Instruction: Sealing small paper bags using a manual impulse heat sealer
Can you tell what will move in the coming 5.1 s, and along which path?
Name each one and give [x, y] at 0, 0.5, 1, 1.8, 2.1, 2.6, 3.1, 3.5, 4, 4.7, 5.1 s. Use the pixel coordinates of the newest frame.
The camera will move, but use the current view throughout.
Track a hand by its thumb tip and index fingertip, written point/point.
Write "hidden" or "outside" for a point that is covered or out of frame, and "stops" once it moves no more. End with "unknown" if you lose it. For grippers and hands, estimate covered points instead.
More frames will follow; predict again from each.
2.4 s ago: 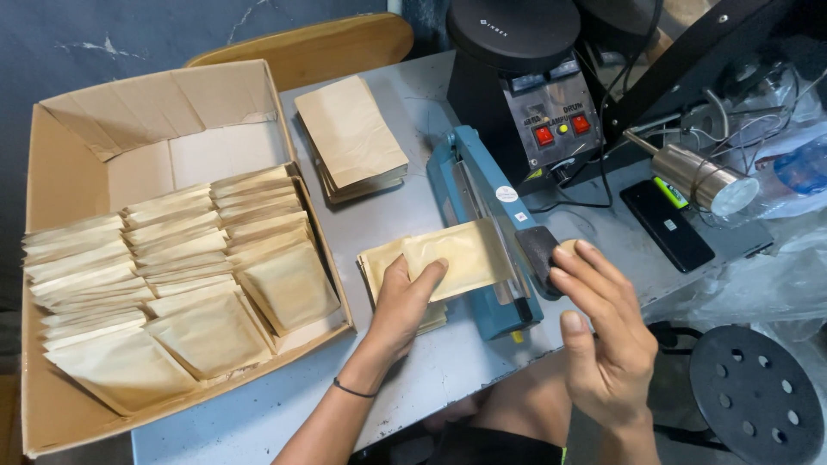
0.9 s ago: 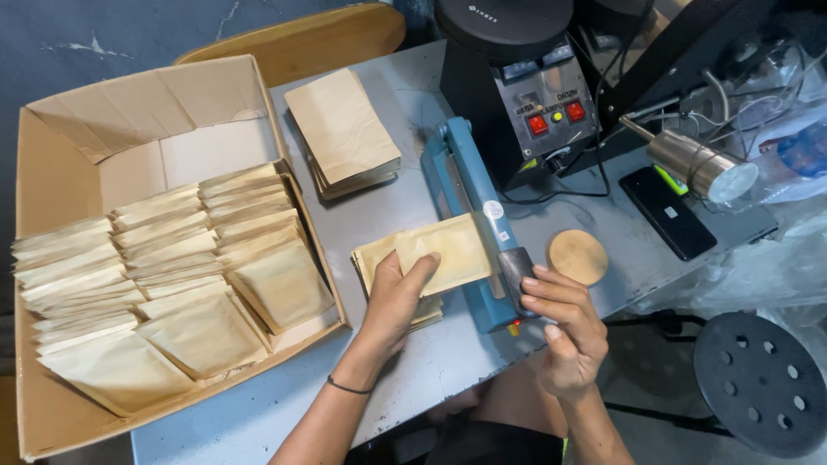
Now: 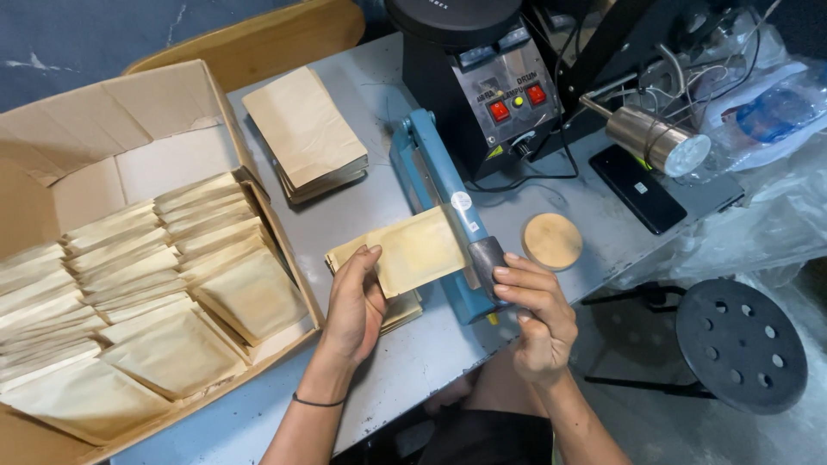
small kraft paper pouch: [417, 252] [418, 251] [419, 300] [375, 338] [389, 369] [377, 359] [389, 389] [401, 361] [401, 370] [410, 302] [413, 247]
blue heat sealer arm with black handle: [464, 212] [465, 207] [466, 193] stops
left hand: [374, 250]/[386, 249] [404, 265]/[404, 242] [398, 318]/[396, 286] [360, 352]/[361, 322] [376, 374]/[376, 347] [363, 371]/[362, 356] [357, 447]/[370, 420] [347, 392]/[331, 367] [382, 378]/[378, 369] [384, 309]/[388, 289] [392, 246]/[397, 235]
right hand: [522, 315]/[498, 288] [522, 311]/[503, 282] [511, 313]/[500, 305] [436, 325]/[444, 359] [424, 315]/[444, 349] [419, 331]/[418, 336] [452, 346]/[453, 322] [459, 332]/[472, 317] [450, 325]/[445, 334] [572, 287]/[571, 284] [523, 281]/[516, 249]

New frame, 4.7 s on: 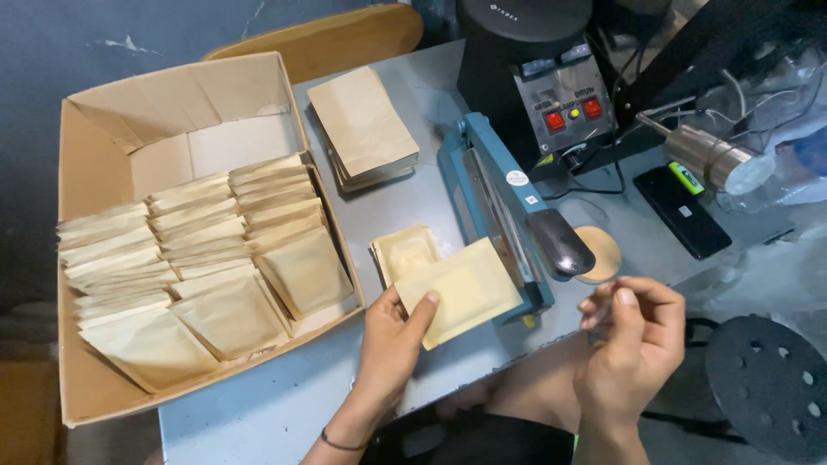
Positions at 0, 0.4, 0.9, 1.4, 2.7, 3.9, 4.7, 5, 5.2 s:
small kraft paper pouch: [457, 292] [462, 241] [463, 241] [463, 242] [464, 243] [463, 242] [465, 323] [446, 354] [445, 361]
blue heat sealer arm with black handle: [525, 192] [523, 193] [513, 207] [514, 208] [517, 209] [517, 211] [525, 192] stops
left hand: [433, 295]/[436, 277] [443, 238]/[448, 228] [444, 239]/[447, 233] [445, 238]/[448, 229] [447, 239]/[452, 233] [445, 239]/[443, 232] [442, 327]/[444, 302] [423, 360]/[423, 347] [419, 364]/[423, 349]
right hand: [625, 290]/[624, 287] [583, 276]/[577, 246] [540, 288]/[555, 274] [544, 292]/[555, 274] [546, 295]/[558, 277] [542, 291]/[557, 275] [545, 329]/[536, 300] [499, 342]/[495, 344] [487, 333]/[489, 346]

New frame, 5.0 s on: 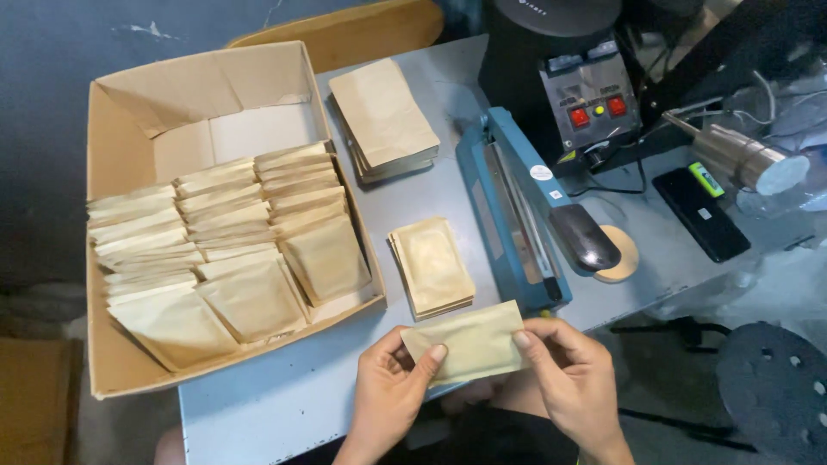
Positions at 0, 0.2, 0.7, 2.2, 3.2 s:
small kraft paper pouch: [465, 344] [464, 350] [471, 368] [414, 257] hidden
small stack of kraft paper pouches: [432, 266] [432, 266] [432, 266] [416, 264] [409, 254]
left hand: [442, 348]/[442, 336] [438, 353]/[442, 339] [422, 352]/[427, 347] [424, 291]/[392, 262] [409, 299]/[399, 270]
right hand: [519, 334]/[514, 336] [507, 325]/[508, 338] [511, 365]/[519, 307] [429, 277]/[458, 240] [425, 280]/[425, 244]

